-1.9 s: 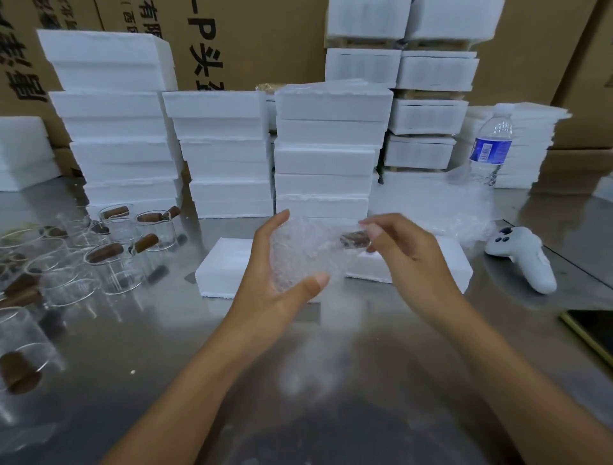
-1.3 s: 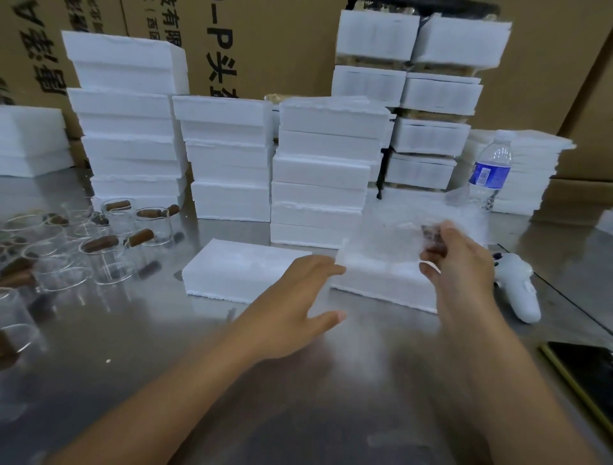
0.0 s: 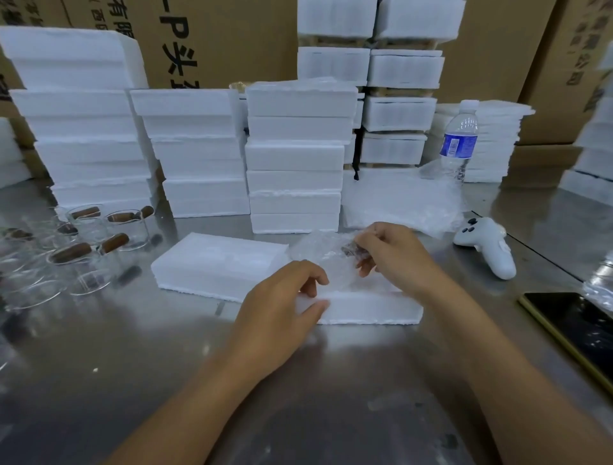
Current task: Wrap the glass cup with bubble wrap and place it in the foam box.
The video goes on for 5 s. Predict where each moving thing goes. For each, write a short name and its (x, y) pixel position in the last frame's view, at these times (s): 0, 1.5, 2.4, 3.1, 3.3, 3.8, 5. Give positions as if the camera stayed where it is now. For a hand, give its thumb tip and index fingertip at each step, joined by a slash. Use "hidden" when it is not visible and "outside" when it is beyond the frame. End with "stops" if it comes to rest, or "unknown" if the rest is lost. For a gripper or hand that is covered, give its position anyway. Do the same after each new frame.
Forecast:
bubble-wrapped glass cup: (328, 259) (314, 266) hidden hidden hidden hidden hidden
white foam box base: (356, 299) (330, 299) (330, 299) (332, 308) (334, 310) (331, 309) (289, 293)
white foam box lid: (220, 266) (204, 168) (330, 242) (335, 257) (337, 260) (334, 262) (283, 240)
left hand: (327, 301)/(330, 284) (133, 185)/(147, 163) (245, 232)/(265, 219) (261, 244)/(270, 231) (259, 251)/(270, 237) (265, 254)/(280, 252) (236, 240)/(253, 244)
right hand: (356, 236)/(355, 250) (370, 229)/(371, 236) (385, 209)/(376, 220) (375, 232)/(368, 242) (373, 234)/(367, 249) (372, 239)/(373, 247) (334, 243)/(326, 241)

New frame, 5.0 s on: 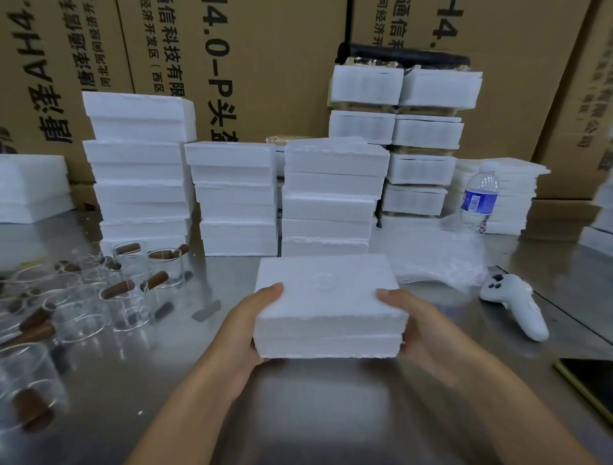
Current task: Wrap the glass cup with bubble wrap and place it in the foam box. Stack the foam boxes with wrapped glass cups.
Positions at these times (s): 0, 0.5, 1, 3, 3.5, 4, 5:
white foam box base: (329, 345) (359, 275) hidden hidden (329, 133) stops
white foam box lid: (328, 294) (357, 226) hidden hidden (331, 110) stops
left hand: (284, 292)/(292, 292) (257, 271)/(299, 281) unknown
right hand: (375, 300)/(360, 293) (415, 232)/(392, 221) unknown

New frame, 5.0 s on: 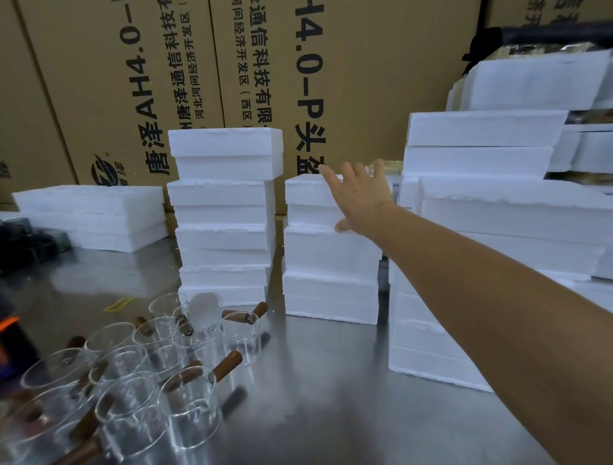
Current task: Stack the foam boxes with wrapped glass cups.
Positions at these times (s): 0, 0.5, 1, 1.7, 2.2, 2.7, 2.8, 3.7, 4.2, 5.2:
white foam box base: (331, 216) hidden hidden hidden hidden outside outside outside outside outside
white foam box lid: (331, 190) hidden hidden hidden hidden outside outside outside outside outside

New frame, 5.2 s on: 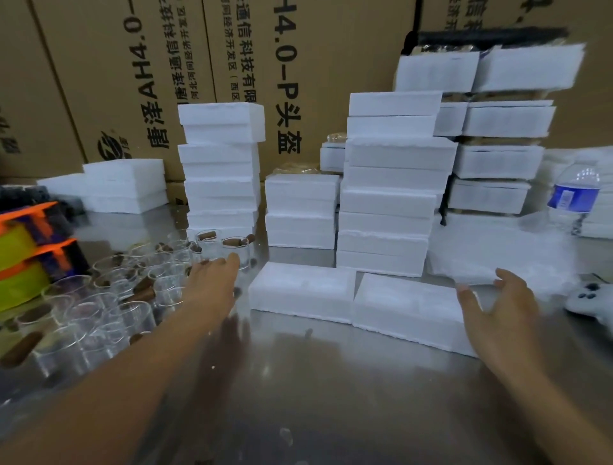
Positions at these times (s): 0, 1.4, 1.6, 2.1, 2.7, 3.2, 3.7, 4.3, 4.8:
glass cup with wooden handle: (175, 292) (367, 284) (350, 277) (349, 278) (319, 250) (293, 240) (346, 274) (420, 252) (424, 248)
clear bubble wrap bag: hidden hidden hidden hidden (458, 192) (366, 301) (365, 302) (344, 297) (325, 302)
left hand: (234, 283)/(234, 262) (394, 290)/(371, 267) (362, 276)/(356, 261) (373, 278)/(355, 260) (324, 245)/(335, 234) (279, 236)/(314, 220) (363, 293)/(352, 244) (363, 298)/(351, 274) (375, 325)/(373, 309)
right hand: (459, 284)/(494, 267) (448, 264)/(438, 270) (492, 261)/(487, 252) (520, 279)/(510, 262) (449, 232)/(443, 235) (380, 358)/(369, 337) (391, 303)/(398, 263) (451, 278)/(445, 266) (451, 276)/(443, 266)

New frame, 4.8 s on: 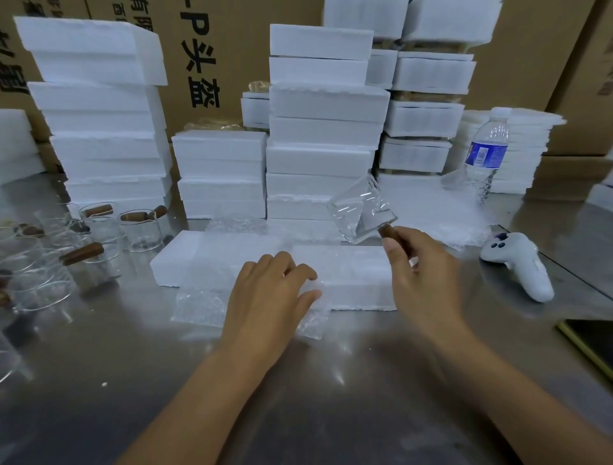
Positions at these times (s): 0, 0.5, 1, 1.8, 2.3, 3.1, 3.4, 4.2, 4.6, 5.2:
glass cup with wooden handle: (360, 210) (353, 214) (326, 235) (307, 245) (286, 260) (258, 256) (258, 261) (269, 262) (273, 261) (303, 280)
clear bubble wrap bag: (254, 280) (258, 272) (282, 285) (311, 279) (331, 275) (301, 228) (304, 226) (294, 210) (305, 220) (326, 253)
left hand: (311, 299)/(308, 281) (285, 255)/(291, 260) (322, 265)/(328, 270) unknown
right hand: (388, 238)/(380, 228) (375, 242)/(368, 236) (360, 257)/(353, 251) (351, 285)/(350, 276) unknown

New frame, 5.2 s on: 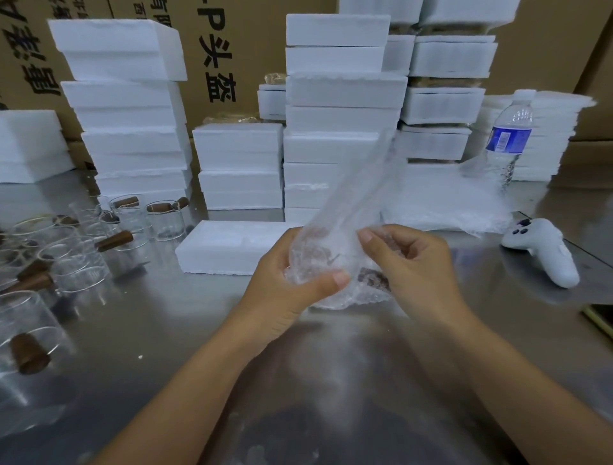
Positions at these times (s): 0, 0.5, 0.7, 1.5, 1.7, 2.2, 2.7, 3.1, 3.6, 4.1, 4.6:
white foam box base: (379, 260) (379, 260) (379, 260) (379, 260) (379, 260) (379, 260) (379, 260) (379, 260) (362, 272) (357, 292) (351, 295)
glass cup with wooden handle: (323, 261) (326, 272) (324, 266) (322, 268) (327, 272) (330, 275) (313, 256) (361, 232) (364, 229) (338, 255) (337, 258)
clear bubble wrap bag: (345, 235) (340, 248) (333, 245) (321, 259) (327, 262) (330, 273) (318, 256) (364, 230) (367, 227) (340, 254) (339, 256)
left hand: (347, 277)/(334, 233) (369, 293)/(341, 250) (362, 281)/(331, 220) (358, 292)/(341, 247) (363, 296)/(339, 241) (358, 298)/(346, 244) (344, 265)/(312, 244) (366, 316)/(329, 221) (333, 284)/(340, 251) (336, 287)/(317, 284) (342, 282)/(329, 249)
right hand: (356, 229)/(351, 236) (336, 264)/(334, 263) (346, 251)/(339, 285) (328, 253)/(329, 243) (341, 247)/(339, 251) (331, 255)/(309, 273) (359, 232)/(348, 239) (414, 211)/(400, 223) (418, 204)/(404, 217) (362, 230)/(358, 240) (363, 244)/(379, 240)

